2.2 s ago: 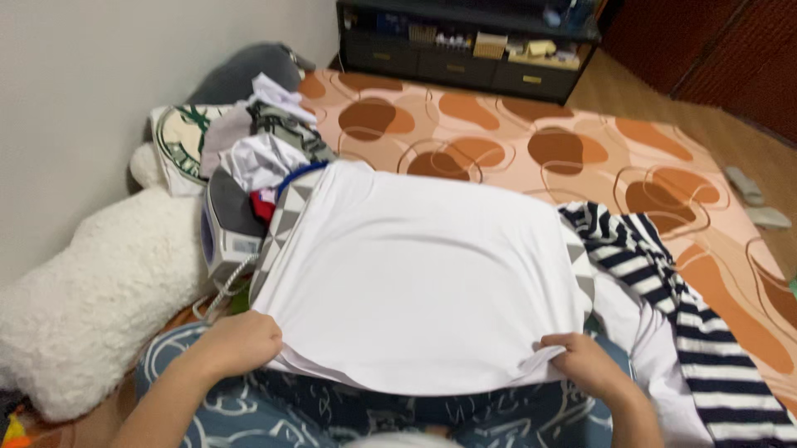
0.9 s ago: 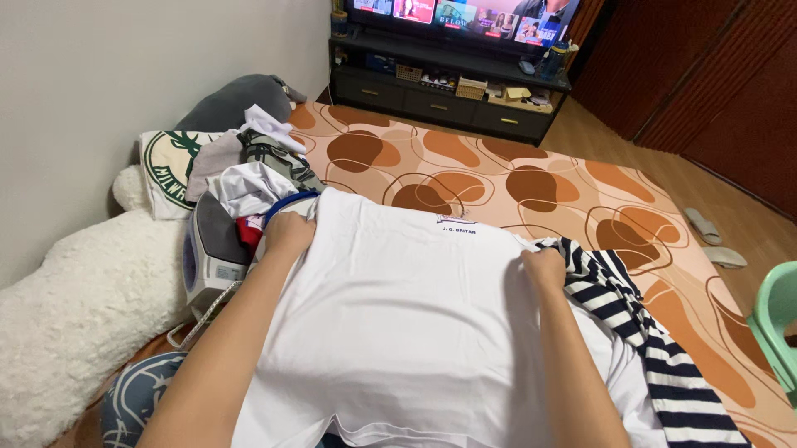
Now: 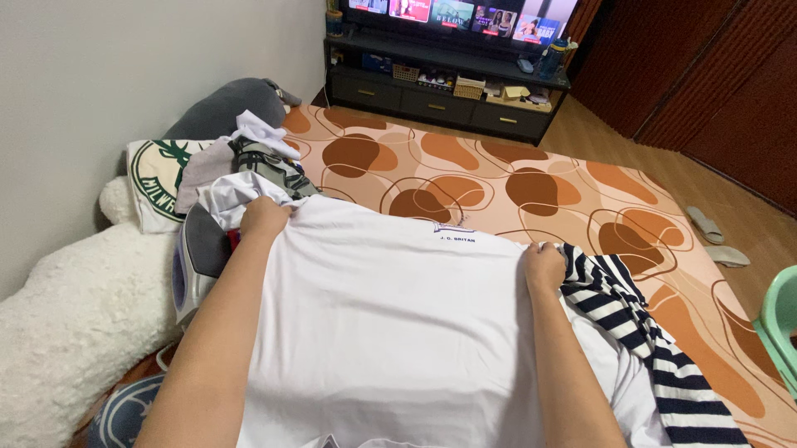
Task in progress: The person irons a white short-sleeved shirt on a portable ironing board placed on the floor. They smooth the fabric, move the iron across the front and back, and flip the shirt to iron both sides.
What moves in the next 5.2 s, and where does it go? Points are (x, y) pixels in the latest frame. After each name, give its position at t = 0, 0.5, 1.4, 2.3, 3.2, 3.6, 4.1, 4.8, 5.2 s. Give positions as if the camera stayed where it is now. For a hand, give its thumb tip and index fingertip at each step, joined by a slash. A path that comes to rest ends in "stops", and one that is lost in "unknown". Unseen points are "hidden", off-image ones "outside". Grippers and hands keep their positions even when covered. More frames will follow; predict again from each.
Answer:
left hand: (286, 207)/(269, 211) (293, 191)/(276, 191) (247, 208)/(231, 212) (247, 341)/(232, 366) outside outside outside (323, 312)/(282, 280) (378, 266)/(370, 248)
right hand: (533, 244)/(540, 253) (536, 245)/(541, 253) (537, 241)/(546, 254) (561, 346)/(569, 361) outside outside outside (505, 327)/(530, 304) (412, 283)/(418, 262)

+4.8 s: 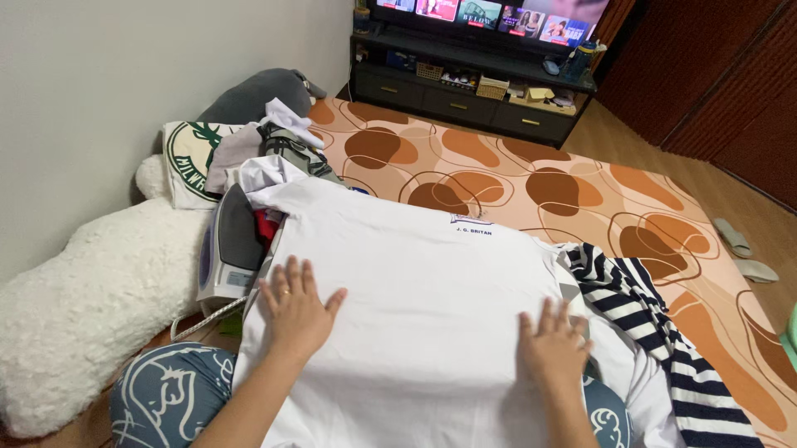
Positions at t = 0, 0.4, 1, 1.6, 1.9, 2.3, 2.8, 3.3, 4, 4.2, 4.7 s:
white short-sleeved T-shirt: (417, 317) (411, 312) (407, 298) (407, 297) (395, 312) (412, 317) stops
purple and white clothes iron: (229, 251) (229, 251) (229, 251) (229, 251) (229, 251) (228, 256) (251, 261) (271, 243) (393, 226) (398, 226) (446, 299)
left hand: (342, 290)/(304, 257) (395, 250)/(388, 232) (357, 204)/(345, 192) (374, 200)/(367, 188) (257, 191)/(248, 184) (201, 247)/(188, 265) (238, 249)/(234, 257) (273, 249)/(237, 226) (428, 213)/(396, 207) (434, 214)/(404, 202) (483, 299)/(458, 280)
right hand: (518, 315)/(545, 294) (428, 268)/(434, 249) (457, 217)/(467, 213) (447, 216)/(459, 203) (452, 228)/(464, 209) (475, 248)/(493, 228) (523, 271)/(546, 257) (553, 290)/(576, 278) (561, 292)/(578, 281) (560, 294)/(578, 283) (563, 295)/(584, 285)

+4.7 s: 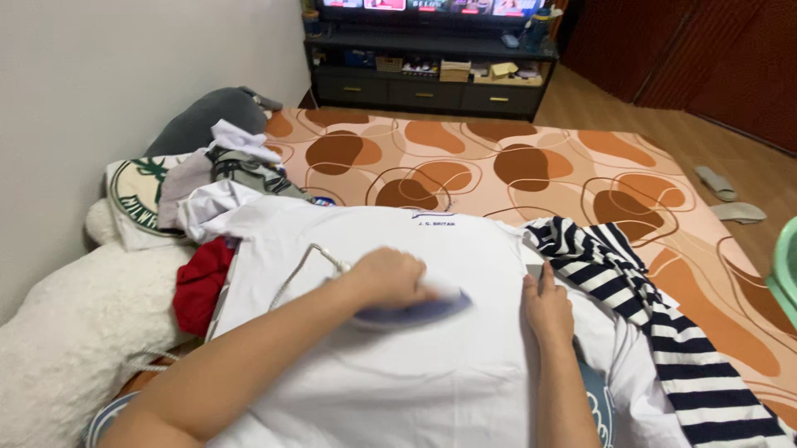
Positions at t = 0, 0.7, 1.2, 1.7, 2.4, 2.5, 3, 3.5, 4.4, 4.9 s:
purple and white clothes iron: (401, 302) (430, 308) (426, 241) (454, 334) (463, 262) (466, 308) (442, 233) (402, 357) (287, 370) (248, 257)
left hand: (432, 298)/(409, 282) (462, 310)/(431, 289) (461, 225)/(432, 222) (482, 344)/(449, 312) (502, 262)/(468, 247) (509, 316)/(472, 292) (484, 218)/(454, 211) (439, 360)/(405, 333) (326, 376)/(292, 350) (279, 222)/(251, 227)
right hand: (527, 277)/(549, 262) (531, 274)/(554, 261) (538, 282)/(552, 275) (540, 282)/(549, 272) (561, 285)/(555, 281) (570, 288)/(562, 282) (579, 292)/(571, 286) (536, 276)/(545, 265) (432, 289)/(446, 259) (402, 290)/(409, 259)

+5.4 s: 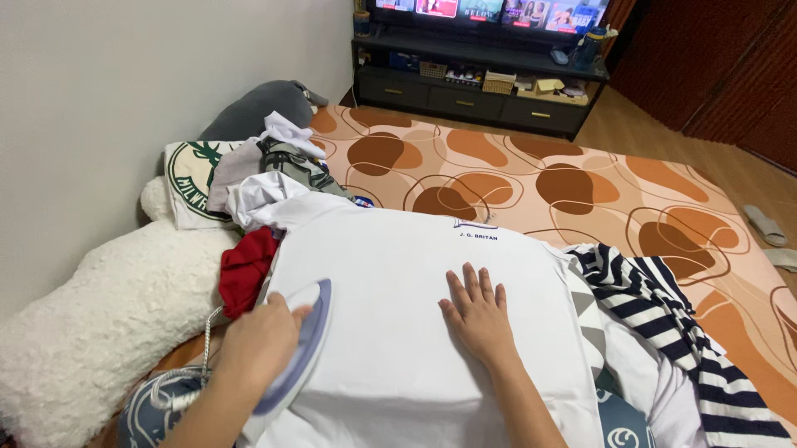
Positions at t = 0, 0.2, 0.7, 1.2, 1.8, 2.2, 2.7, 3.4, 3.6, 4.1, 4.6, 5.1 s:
purple and white clothes iron: (286, 348) (286, 283) (281, 323) (282, 285) (298, 340) (317, 233) (327, 335) (337, 234) (336, 271) (354, 324) (371, 235) (389, 359)
left hand: (303, 309)/(275, 320) (301, 247)/(282, 249) (301, 278)/(278, 289) (297, 242)/(274, 251) (327, 297)/(290, 305) (340, 202)/(311, 206) (345, 350)/(326, 316) (369, 215)/(332, 210) (374, 255)/(338, 244) (396, 315)/(358, 298) (402, 220)/(372, 209) (417, 374)/(382, 339)
right hand: (444, 302)/(451, 273) (444, 304)/(452, 274) (447, 306)/(454, 276) (443, 318)/(450, 288) (445, 309)/(453, 280) (447, 312)/(453, 284) (445, 309)/(453, 281) (445, 314)/(456, 284) (445, 316)/(456, 285) (469, 305)/(486, 280) (478, 305)/(497, 281) (479, 307)/(499, 281)

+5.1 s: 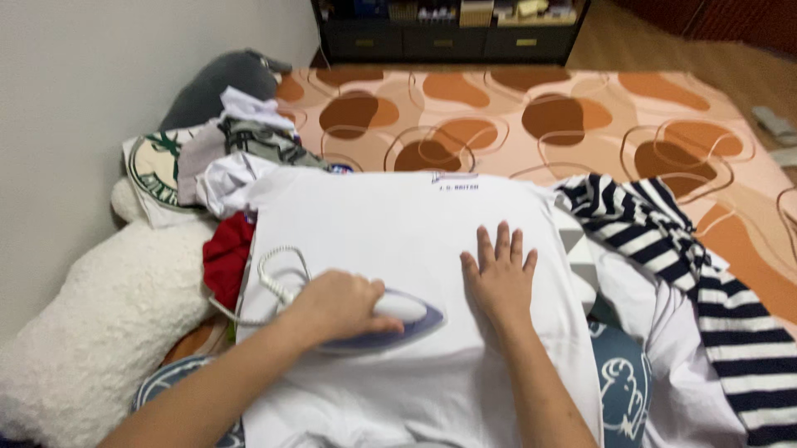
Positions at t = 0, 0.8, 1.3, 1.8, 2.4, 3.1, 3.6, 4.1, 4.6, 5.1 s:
purple and white clothes iron: (371, 321) (387, 280) (413, 256) (443, 308) (449, 227) (500, 220) (515, 227) (518, 228) (508, 362) (278, 226)
left hand: (400, 331)/(364, 302) (421, 279)/(388, 262) (446, 244)/(415, 232) (471, 306)/(442, 279) (475, 206)/(437, 191) (528, 201)/(493, 181) (540, 219)/(505, 199) (534, 224)/(503, 197) (528, 372)/(499, 331) (312, 198)/(272, 202)
right hand: (465, 258)/(483, 228) (477, 255)/(487, 227) (525, 254)/(537, 227) (576, 261)/(592, 239) (573, 260)/(595, 241) (603, 263)/(588, 253) (604, 267)/(590, 262) (601, 265)/(586, 263) (599, 253)/(598, 254) (533, 269)/(542, 240)

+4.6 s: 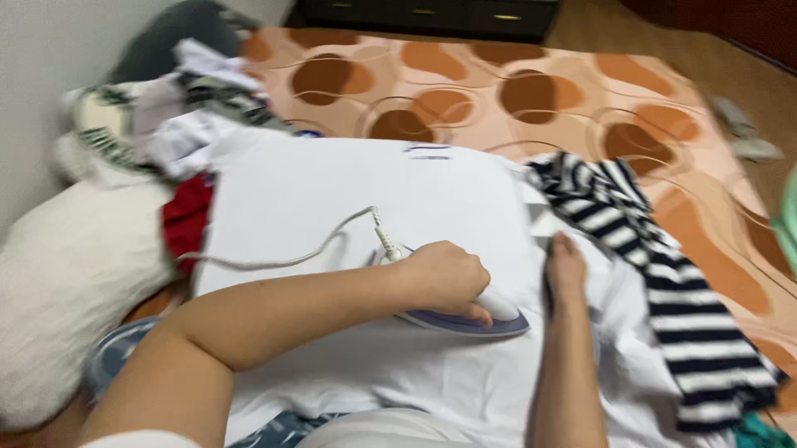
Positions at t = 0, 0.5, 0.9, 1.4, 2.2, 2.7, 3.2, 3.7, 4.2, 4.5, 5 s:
white short-sleeved T-shirt: (367, 255) (367, 255) (367, 255) (367, 255) (367, 255) (367, 255) (366, 257) (360, 275) (374, 334) (364, 342) (372, 296)
purple and white clothes iron: (455, 307) (254, 177) (242, 308) (76, 176) (80, 236) (75, 233) (65, 245) stops
left hand: (480, 328)/(457, 292) (283, 159)/(242, 161) (273, 326)/(247, 295) (5, 180)/(57, 181) (46, 240)/(12, 258) (65, 245)/(39, 242) (239, 258)/(216, 272) (199, 297)/(184, 310) (192, 441)/(176, 442) (194, 336)/(175, 327) (234, 205)/(224, 191)
right hand: (558, 228)/(557, 230) (495, 239)/(505, 213) (419, 250)/(429, 216) (323, 260)/(326, 226) (314, 255)/(316, 224) (421, 255)/(425, 235) (498, 247)/(531, 237) (515, 301)/(534, 272) (529, 438)/(521, 404) (532, 295)/(545, 270) (471, 182)/(498, 166)

